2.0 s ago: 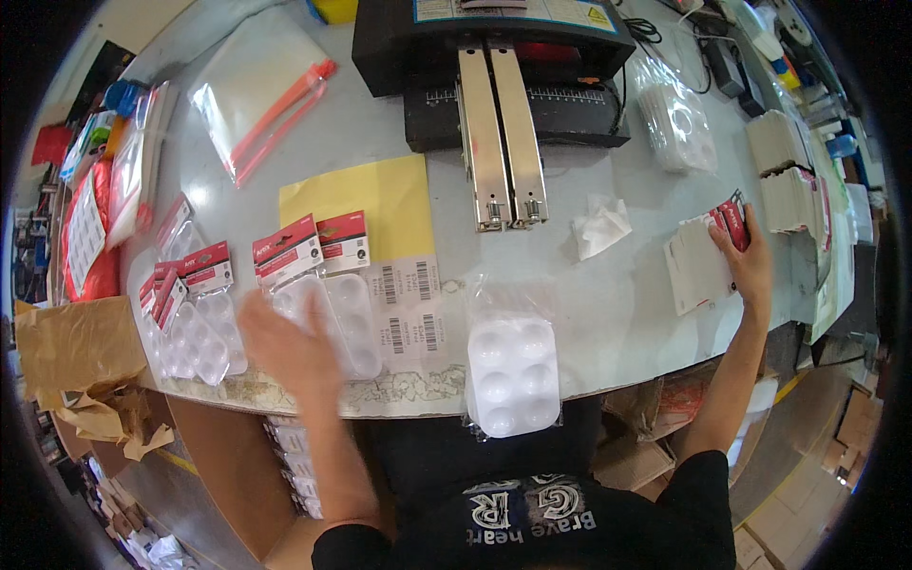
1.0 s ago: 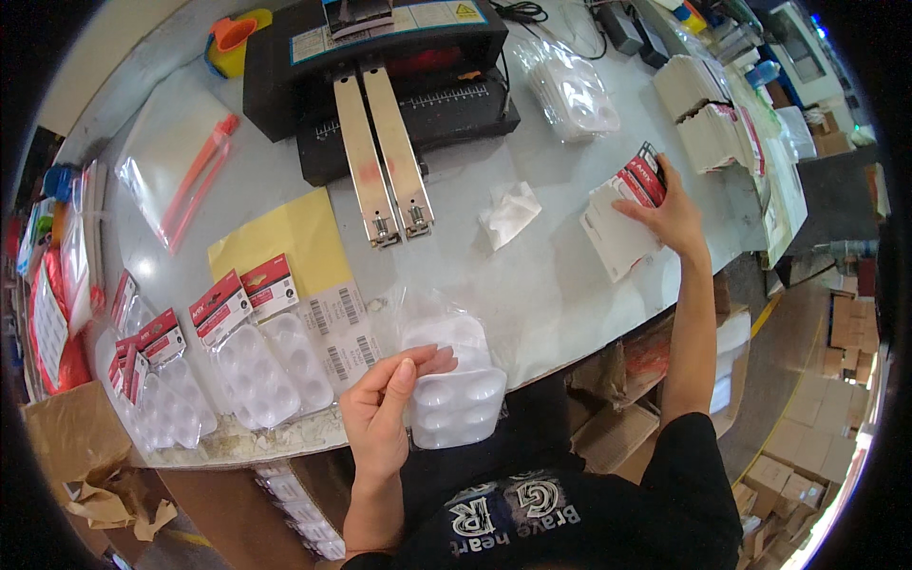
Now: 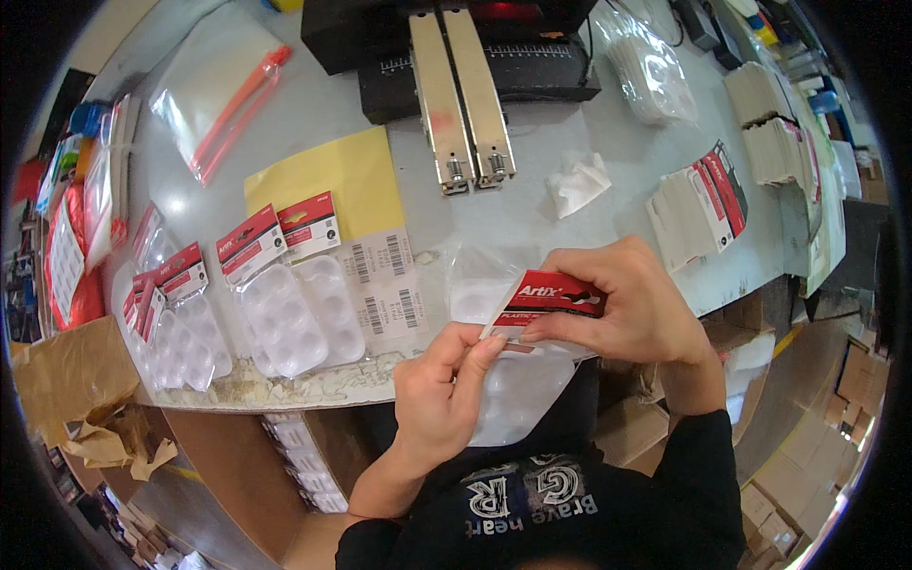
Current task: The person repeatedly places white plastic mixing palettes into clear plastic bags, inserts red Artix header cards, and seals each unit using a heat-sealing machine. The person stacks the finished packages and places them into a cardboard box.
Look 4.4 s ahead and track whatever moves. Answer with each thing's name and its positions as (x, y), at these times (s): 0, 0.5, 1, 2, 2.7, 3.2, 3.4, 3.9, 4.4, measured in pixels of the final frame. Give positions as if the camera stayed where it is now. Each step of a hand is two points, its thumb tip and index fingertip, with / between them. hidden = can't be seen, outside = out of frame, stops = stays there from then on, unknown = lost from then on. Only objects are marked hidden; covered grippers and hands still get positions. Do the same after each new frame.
bagged white palette: (516, 392) (481, 371) (474, 282) (300, 315) stops
bagged white palette: hidden hidden (498, 375) (497, 350) (508, 366) (510, 370) (510, 376) (505, 379) (495, 381)
red Artix header card: (549, 304) (474, 266) (417, 177) (265, 237) stops
red Artix header card: hidden hidden hidden (713, 185) (710, 183) (707, 181) (707, 181) (713, 180) (743, 184)
left hand: (487, 341)/(489, 345) (418, 312)/(435, 313) (402, 204)/(415, 229) (458, 295)/(449, 300) (480, 314)/(473, 311) (486, 319)/(479, 314) (486, 326)/(479, 322) (483, 330)/(476, 327) (469, 336)/(460, 332)
right hand: (538, 334)/(550, 295) (553, 305)/(553, 309) (519, 192)/(517, 205) (693, 195)/(727, 162) (689, 197)/(726, 164) (685, 198)/(724, 159) (684, 199)/(729, 157) (686, 197)/(720, 165) (732, 182)/(745, 172)

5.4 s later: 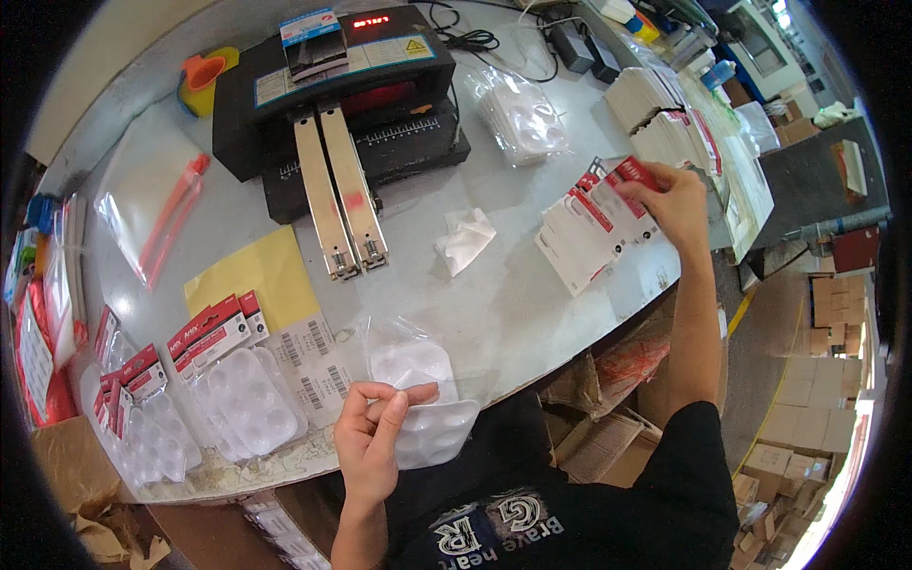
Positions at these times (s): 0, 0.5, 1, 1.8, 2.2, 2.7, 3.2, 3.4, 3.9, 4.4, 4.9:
bagged white palette: (433, 432) (456, 430) (435, 431) (406, 419) (387, 375) (384, 347) (249, 401) (244, 414) stops
bagged white palette: hidden hidden hidden hidden hidden (418, 392) (418, 392) (418, 392) (418, 392) (421, 393) (436, 408)
red Artix header card: (631, 188) (474, 347) (428, 354) (380, 334) (355, 290) (322, 264) (203, 344) stops
red Artix header card: hidden hidden hidden hidden hidden hidden hidden hidden hidden (579, 206) (485, 317)
left hand: (400, 399)/(398, 397) (423, 393)/(429, 380) (397, 392)/(406, 391) (338, 384)/(350, 381) (322, 321)/(336, 340) (317, 296)/(330, 320) (264, 388)/(249, 378) (374, 380)/(360, 365) (374, 381)/(359, 366) (382, 365)/(360, 366) (400, 382)/(398, 383)
right hand: (624, 186)/(636, 166) (469, 352)/(467, 322) (420, 367)/(418, 339) (457, 352)/(455, 356) (417, 294)/(416, 302) (410, 265)/(406, 274) (464, 266)/(462, 228) (474, 259)/(456, 230) (527, 241)/(526, 223) (607, 194)/(622, 170) (508, 337)/(506, 277)

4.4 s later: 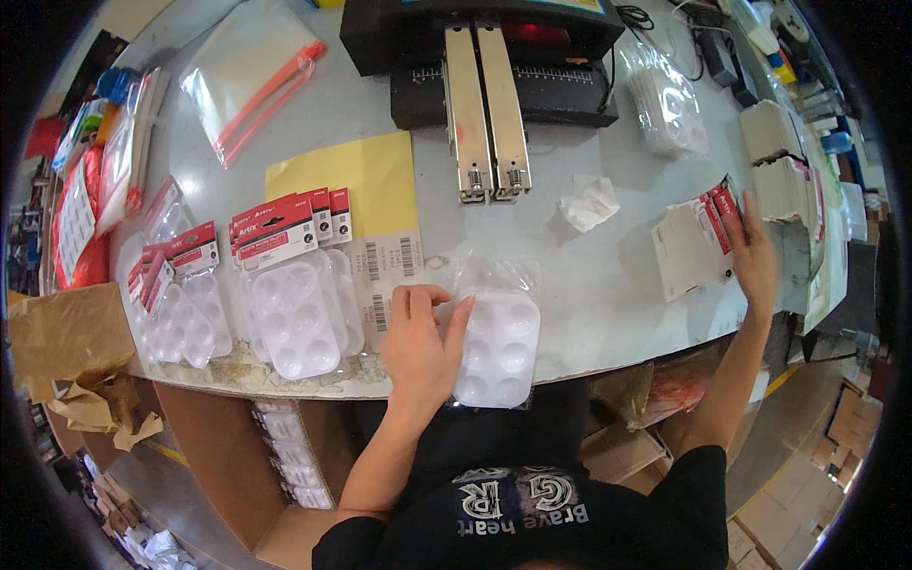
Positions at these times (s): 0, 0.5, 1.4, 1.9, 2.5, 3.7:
bagged white palette: (497, 346) (517, 370) (480, 371) (483, 292) (482, 286) (286, 308)
bagged white palette: hidden hidden hidden (488, 379) (488, 379) (510, 374)
red Artix header card: (721, 217) (649, 295) (475, 279) (435, 186) (439, 179) (252, 229)
left hand: (466, 305)/(441, 299) (488, 330)/(484, 330) (420, 313)/(434, 317) (419, 222)/(427, 247) (428, 212)/(433, 238) (492, 325)/(499, 319)
right hand: (726, 214)/(744, 197) (621, 321)/(636, 258) (550, 313)/(540, 319) (531, 221)/(524, 229) (536, 210)/(528, 218) (526, 314)/(544, 275)

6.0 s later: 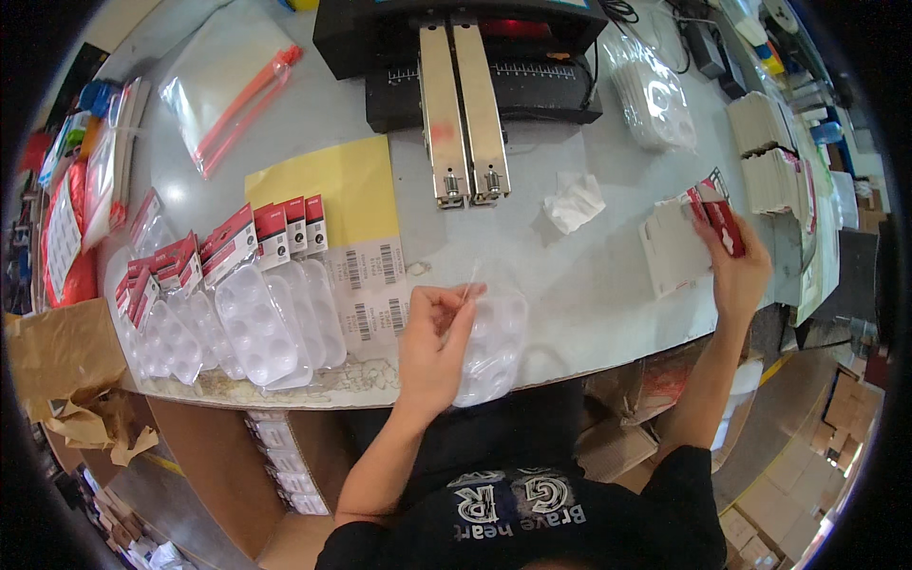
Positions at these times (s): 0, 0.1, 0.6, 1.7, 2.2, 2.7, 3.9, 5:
bagged white palette: (489, 346) (498, 364) (497, 389) (458, 292) (284, 330) (251, 325) stops
stack of bagged palettes: (654, 103) (654, 103) (654, 103) (654, 103) (654, 103) (665, 87) (480, 307) (480, 307)
bagged white palette: hidden hidden hidden hidden hidden hidden (494, 382) (463, 380)
red Artix header card: (717, 221) (625, 281) (519, 304) (411, 187) (234, 237) stops
red Artix header card: hidden hidden hidden hidden hidden hidden (710, 212) (465, 288)
left hand: (471, 310)/(465, 307) (470, 325)/(474, 324) (471, 334)/(473, 334) (396, 218)/(404, 245) (218, 278)/(235, 272) (374, 320)/(358, 290) (452, 333)/(451, 328) (403, 323)/(413, 319)
right hand: (690, 226)/(711, 204) (605, 297)/(617, 254) (504, 331)/(521, 302) (511, 223)/(505, 233) (651, 147)/(652, 145) (648, 98)/(665, 106) (686, 220)/(716, 196) (529, 327)/(509, 308)

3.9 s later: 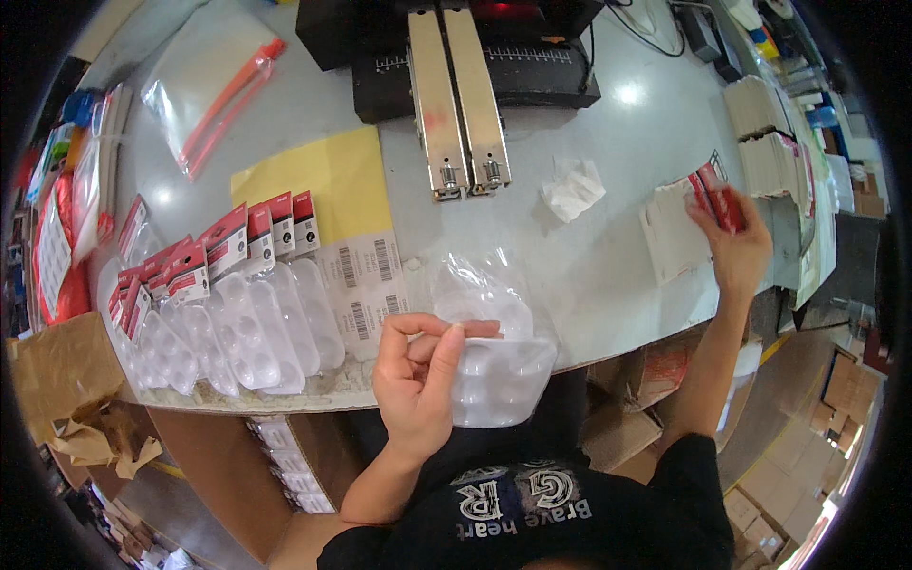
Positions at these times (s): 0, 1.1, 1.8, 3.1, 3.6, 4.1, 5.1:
bagged white palette: (500, 379) (471, 377) (479, 385) (380, 263) stops
bagged white palette: hidden hidden hidden (485, 358) (511, 393) (487, 389) (470, 343)
red Artix header card: (715, 199) (465, 284) (466, 280) (330, 191) stops
red Artix header card: hidden hidden hidden (717, 199) (555, 299) (508, 292) (453, 237)
left hand: (454, 331)/(453, 325) (403, 322)/(413, 317) (403, 332)/(418, 333) (443, 302)/(431, 303) (483, 350)/(487, 335) (434, 332)/(439, 325) (396, 267)/(409, 293)
right hand: (688, 206)/(717, 182) (534, 322)/(512, 301) (538, 311)/(533, 316) (694, 200)/(716, 175) (535, 332)/(549, 288) (536, 324)/(549, 289) (521, 262)/(527, 273)

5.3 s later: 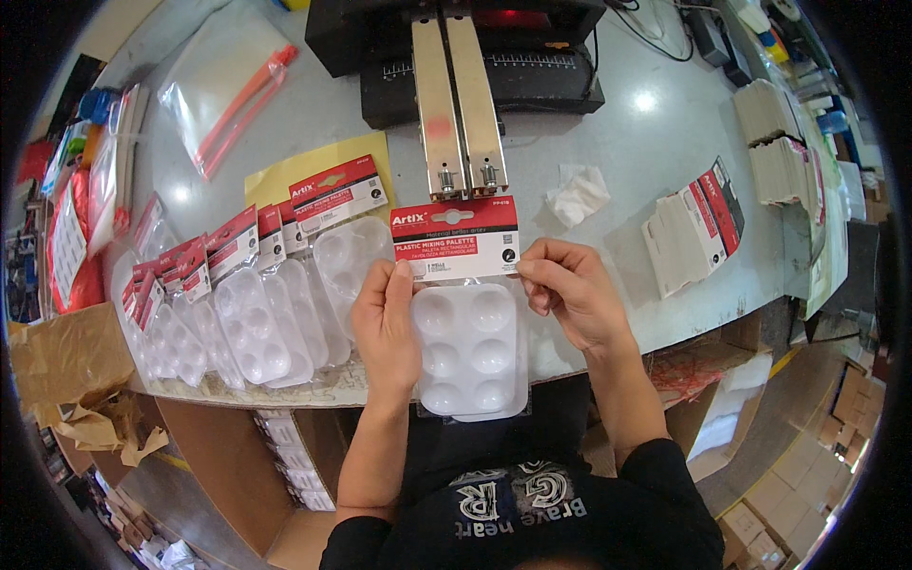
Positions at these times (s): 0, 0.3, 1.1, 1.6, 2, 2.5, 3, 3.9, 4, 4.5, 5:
bagged white palette: (466, 346) (465, 329) (465, 289) (325, 291) stops
bagged white palette: hidden hidden (484, 388) (484, 388) (482, 367) (502, 395) (507, 397) (466, 289) (464, 286) (270, 309) (253, 309)
bagged white palette: hidden hidden hidden hidden hidden hidden hidden (483, 384) (483, 384) (483, 384) (486, 357)
red Artix header card: (455, 238) (456, 224) (413, 180) (290, 209) stops
red Artix header card: hidden hidden hidden (710, 204) (718, 211) (539, 310) (535, 317) (414, 186) (412, 181) (232, 229) (224, 226)
left hand: (400, 262)/(415, 290) (399, 243)/(414, 271) (400, 209)/(416, 234) (423, 311)/(398, 304) (436, 314)/(440, 316) (475, 347)/(476, 338) (473, 346)/(478, 344) (400, 219)/(416, 236) (395, 212)/(411, 230) (234, 255)/(212, 256) (453, 309)/(455, 306)
right hand: (522, 264)/(527, 278) (526, 240)/(526, 257) (515, 210)/(506, 216) (692, 227)/(731, 182) (691, 225)/(722, 196) (528, 345)/(541, 305) (526, 352)/(546, 307) (518, 213)/(516, 224) (513, 209)/(511, 221) (694, 217)/(733, 184) (686, 219)/(720, 186)

